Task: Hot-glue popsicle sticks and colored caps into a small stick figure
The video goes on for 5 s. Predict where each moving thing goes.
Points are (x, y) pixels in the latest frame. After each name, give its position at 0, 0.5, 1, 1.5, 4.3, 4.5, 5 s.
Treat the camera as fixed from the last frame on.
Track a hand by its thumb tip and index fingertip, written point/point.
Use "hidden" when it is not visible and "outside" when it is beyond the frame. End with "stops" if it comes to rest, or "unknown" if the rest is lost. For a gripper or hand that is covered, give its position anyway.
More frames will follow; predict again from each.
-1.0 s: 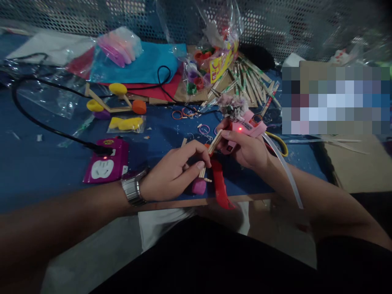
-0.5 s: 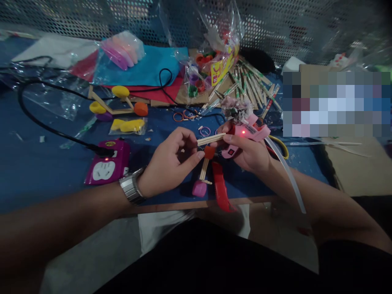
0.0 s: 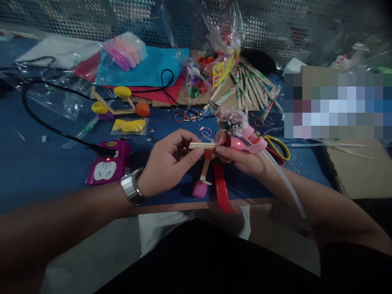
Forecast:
pink hot glue gun: (241, 135) (246, 131) (254, 111) (254, 152) hidden (247, 168) (249, 168)
small bundle of wooden sticks: (204, 145) (201, 144) (178, 133) (191, 141) (199, 150) stops
left hand: (204, 149)/(199, 147) (203, 144)/(196, 147) (179, 127)/(179, 135) (190, 135)/(191, 142) (203, 145)/(206, 150) (203, 146)/(208, 149) (206, 144)/(208, 150)
right hand: (214, 149)/(216, 146) (233, 130)/(222, 140) (231, 124)/(234, 138) (238, 166)/(233, 161) unknown

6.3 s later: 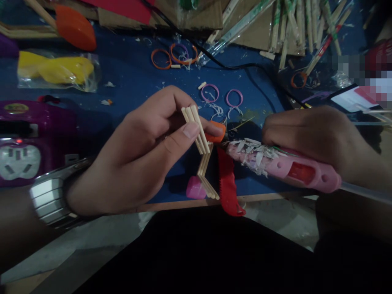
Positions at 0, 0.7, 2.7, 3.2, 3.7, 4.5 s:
pink hot glue gun: (279, 164) hidden (321, 120) hidden hidden (271, 108)
small bundle of wooden sticks: (196, 129) (196, 129) (204, 131) (208, 137) (209, 137) (210, 141)
left hand: (210, 123)/(215, 150) (200, 124)/(211, 145) (202, 135)/(204, 130) (206, 139)/(204, 137) (208, 142)/(207, 138) (209, 142)/(209, 139)

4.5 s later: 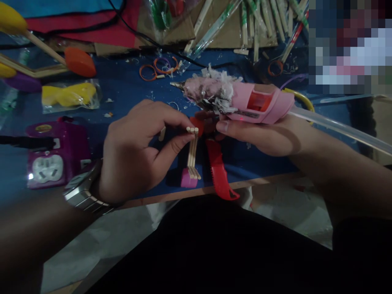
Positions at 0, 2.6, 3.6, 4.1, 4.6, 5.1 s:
pink hot glue gun: (238, 96) (251, 83) (256, 47) (249, 41) (205, 72) (193, 84)
small bundle of wooden sticks: (194, 133) (211, 136) (210, 133) (175, 97) (218, 37) (230, 74)
stick frame with pink and orange caps: (192, 153) (197, 154) (193, 149) (160, 128) (193, 89) (200, 103)
right hand: (215, 125)/(200, 103) (215, 120)/(210, 108) (232, 107)/(235, 82) (226, 106)/(232, 75) (214, 113)/(216, 112) (272, 99)/(240, 58)

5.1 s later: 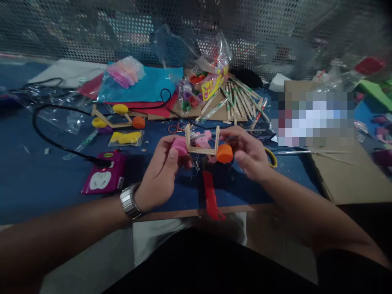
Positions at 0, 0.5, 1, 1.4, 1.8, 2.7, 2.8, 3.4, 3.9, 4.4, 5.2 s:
small bundle of wooden sticks: (217, 139) (210, 138) (212, 123) (224, 115) (227, 110) (224, 114) (222, 118) (219, 124) (219, 120) (215, 125) (198, 123)
stick frame with pink and orange caps: (202, 150) (197, 152) (196, 139) (208, 131) (211, 126) (209, 130) (206, 134) (202, 136) (203, 134) (199, 141) (185, 142)
left hand: (177, 148)/(183, 142) (191, 158)/(190, 144) (200, 166)/(198, 158) (194, 160)/(186, 177) (192, 155)/(189, 150) (192, 151)/(189, 149) (196, 156)/(189, 150) (198, 162)/(200, 170) (189, 156)/(187, 146) (179, 146)/(182, 144) (157, 135)/(174, 145)
right hand: (232, 152)/(220, 135) (211, 155)/(211, 132) (209, 140)/(211, 122) (222, 132)/(222, 118) (225, 127)/(226, 116) (223, 131)/(223, 118) (221, 135)/(222, 121) (215, 144)/(220, 128) (217, 139)/(221, 124) (208, 152)/(210, 136) (256, 99)/(257, 101)

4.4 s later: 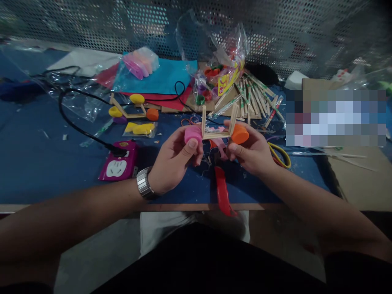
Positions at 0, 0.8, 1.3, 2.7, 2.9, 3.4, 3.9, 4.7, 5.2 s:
small bundle of wooden sticks: (233, 120) (217, 116) (229, 132) (230, 154) (232, 157) (237, 162) (239, 161) (240, 165) (240, 166)
stick frame with pink and orange caps: (216, 136) (203, 135) (211, 144) (202, 154) (203, 157) (206, 161) (207, 161) stops
left hand: (198, 138)/(199, 137) (180, 125)/(192, 137) (190, 135)/(195, 137) (213, 161)/(212, 154) (214, 163)/(214, 156) (213, 166)/(215, 157) stops
right hand: (227, 147)/(227, 131) (278, 94)/(278, 97) (254, 125)/(239, 120) (229, 168)/(228, 141) (229, 168)/(227, 149) (227, 169)/(224, 158) (227, 168)/(226, 159) (226, 172)/(225, 163) (227, 172)/(224, 163)

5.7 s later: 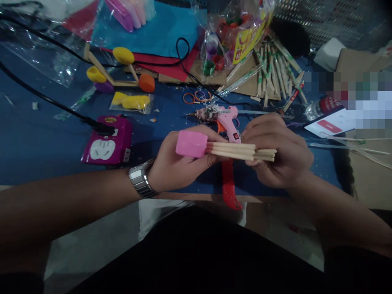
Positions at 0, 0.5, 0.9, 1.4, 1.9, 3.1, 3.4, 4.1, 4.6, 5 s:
small bundle of wooden sticks: (263, 154) (266, 155) (266, 157) (267, 157) (266, 156) (266, 157) (266, 157) (254, 148) (238, 121) (238, 122)
stick frame with pink and orange caps: (218, 149) (220, 149) (221, 149) (222, 150) (222, 150) (221, 151) (220, 151) (213, 143) (207, 131) (207, 131)
left hand: (226, 155)/(227, 149) (223, 156)/(227, 150) (221, 155)/(225, 150) (221, 155)/(226, 151) (220, 155)/(226, 151) (221, 157)/(226, 151) (223, 158)/(228, 151) (228, 157)/(224, 147) (224, 145)/(219, 134) (225, 144)/(219, 131)
right hand: (240, 165)/(240, 153) (242, 163)/(240, 155) (245, 162)/(237, 155) (244, 163)/(236, 155) (245, 163)/(237, 154) (245, 164)/(238, 156) (244, 164)/(237, 156) (246, 174)/(234, 131) (262, 142)/(242, 128) (251, 123)/(237, 125)

